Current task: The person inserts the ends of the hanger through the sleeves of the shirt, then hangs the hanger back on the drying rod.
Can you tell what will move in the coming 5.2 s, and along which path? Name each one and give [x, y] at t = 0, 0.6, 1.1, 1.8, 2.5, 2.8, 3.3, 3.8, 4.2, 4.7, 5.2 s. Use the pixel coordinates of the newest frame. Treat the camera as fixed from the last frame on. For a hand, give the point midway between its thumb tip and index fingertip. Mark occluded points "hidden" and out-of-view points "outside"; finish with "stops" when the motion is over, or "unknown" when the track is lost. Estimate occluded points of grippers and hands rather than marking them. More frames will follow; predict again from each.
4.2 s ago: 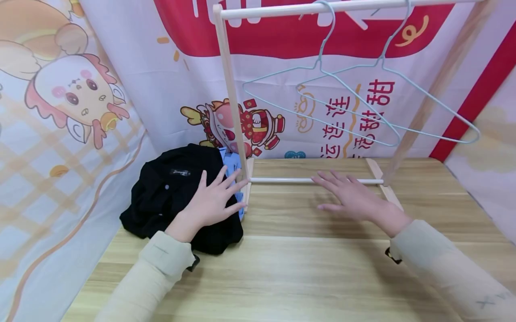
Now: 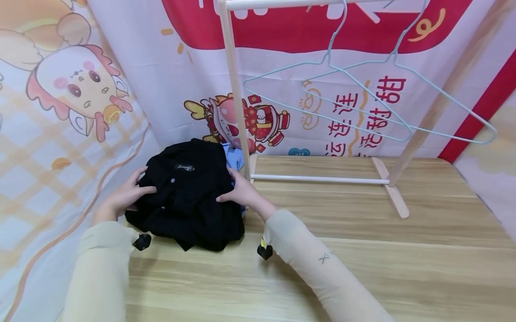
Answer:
black button-up shirt: [185, 194] [186, 194] [187, 195] [188, 195] [196, 195] [203, 197] [216, 203] [216, 209] [217, 211] [218, 216] [225, 216]
left hand: [149, 176] [153, 176] [153, 179] [151, 179] [155, 176] [160, 178] [172, 180] [170, 190] [175, 191] [179, 200] [188, 206]
right hand: [219, 181] [213, 179] [212, 184] [211, 186] [220, 176] [225, 176] [244, 180] [242, 193] [244, 191] [243, 204] [251, 199]

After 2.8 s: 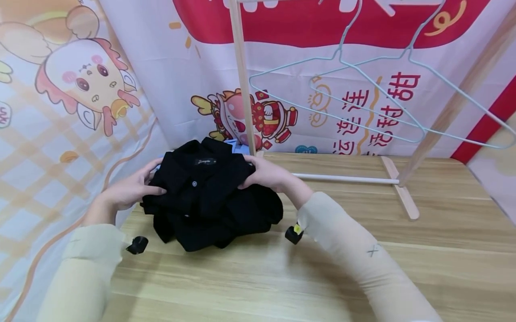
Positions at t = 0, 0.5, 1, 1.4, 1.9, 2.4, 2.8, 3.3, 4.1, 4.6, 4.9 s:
black button-up shirt: [210, 194] [222, 200] [222, 206] [223, 208] [225, 213] [232, 213] [245, 216] [270, 223] [316, 230] [316, 235] [317, 235]
left hand: [167, 174] [179, 176] [177, 186] [181, 187] [185, 196] [194, 202] [206, 202] [231, 201] [274, 199] [279, 208] [275, 203]
right hand: [231, 173] [250, 177] [248, 190] [250, 189] [249, 202] [257, 196] [272, 193] [304, 195] [353, 206] [350, 221] [350, 220]

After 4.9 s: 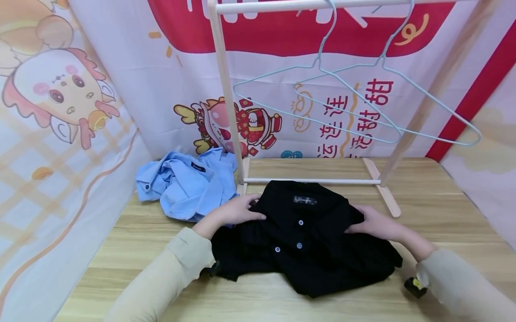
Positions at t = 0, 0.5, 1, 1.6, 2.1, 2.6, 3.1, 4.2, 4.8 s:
left hand: [263, 209] [261, 204] [262, 195] [263, 197] [263, 201] [257, 188] [251, 182] [259, 210] [252, 206]
right hand: [336, 221] [339, 210] [343, 206] [334, 205] [343, 198] [346, 192] [342, 187] [334, 216] [358, 210]

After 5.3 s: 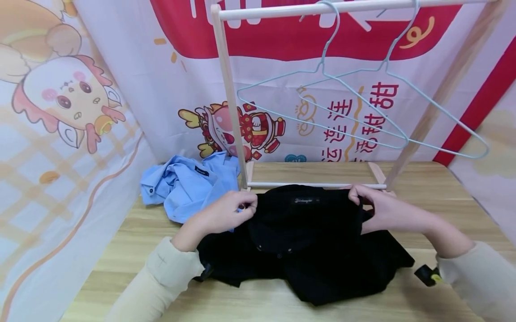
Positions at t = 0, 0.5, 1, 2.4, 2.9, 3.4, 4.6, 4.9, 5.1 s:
black button-up shirt: [308, 241] [308, 243] [307, 239] [304, 233] [305, 235] [300, 232] [299, 228] stops
left hand: [249, 211] [259, 225] [259, 191] [248, 188] [256, 201] [248, 178] [247, 181] stops
right hand: [350, 217] [344, 205] [340, 193] [339, 191] [336, 186] [333, 189] [334, 180] stops

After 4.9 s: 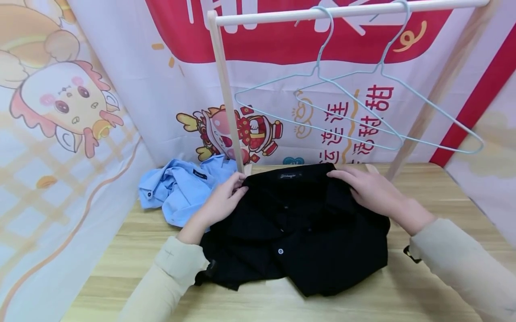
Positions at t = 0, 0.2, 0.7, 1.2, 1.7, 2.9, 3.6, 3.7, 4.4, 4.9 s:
black button-up shirt: [297, 228] [297, 229] [297, 227] [298, 233] [302, 233] [305, 231] [304, 235] [304, 235] [305, 238] [306, 233]
left hand: [244, 184] [245, 185] [253, 187] [252, 187] [262, 187] [240, 169] [241, 181] [241, 180] [254, 188] [251, 183]
right hand: [335, 179] [335, 182] [343, 176] [336, 184] [343, 177] [356, 190] [350, 204] [348, 208] [346, 204] [356, 179]

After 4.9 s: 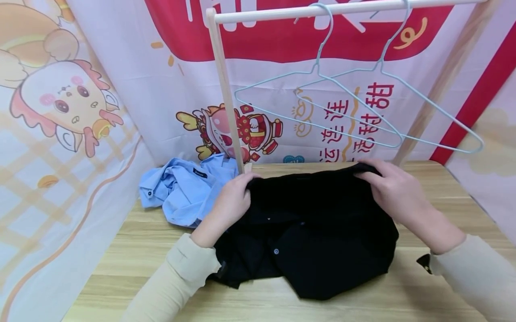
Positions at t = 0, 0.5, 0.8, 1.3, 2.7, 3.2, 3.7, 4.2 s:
right hand: [356, 177] [365, 184] [370, 182] [370, 184] [371, 188] [394, 160] [432, 112] [424, 102]

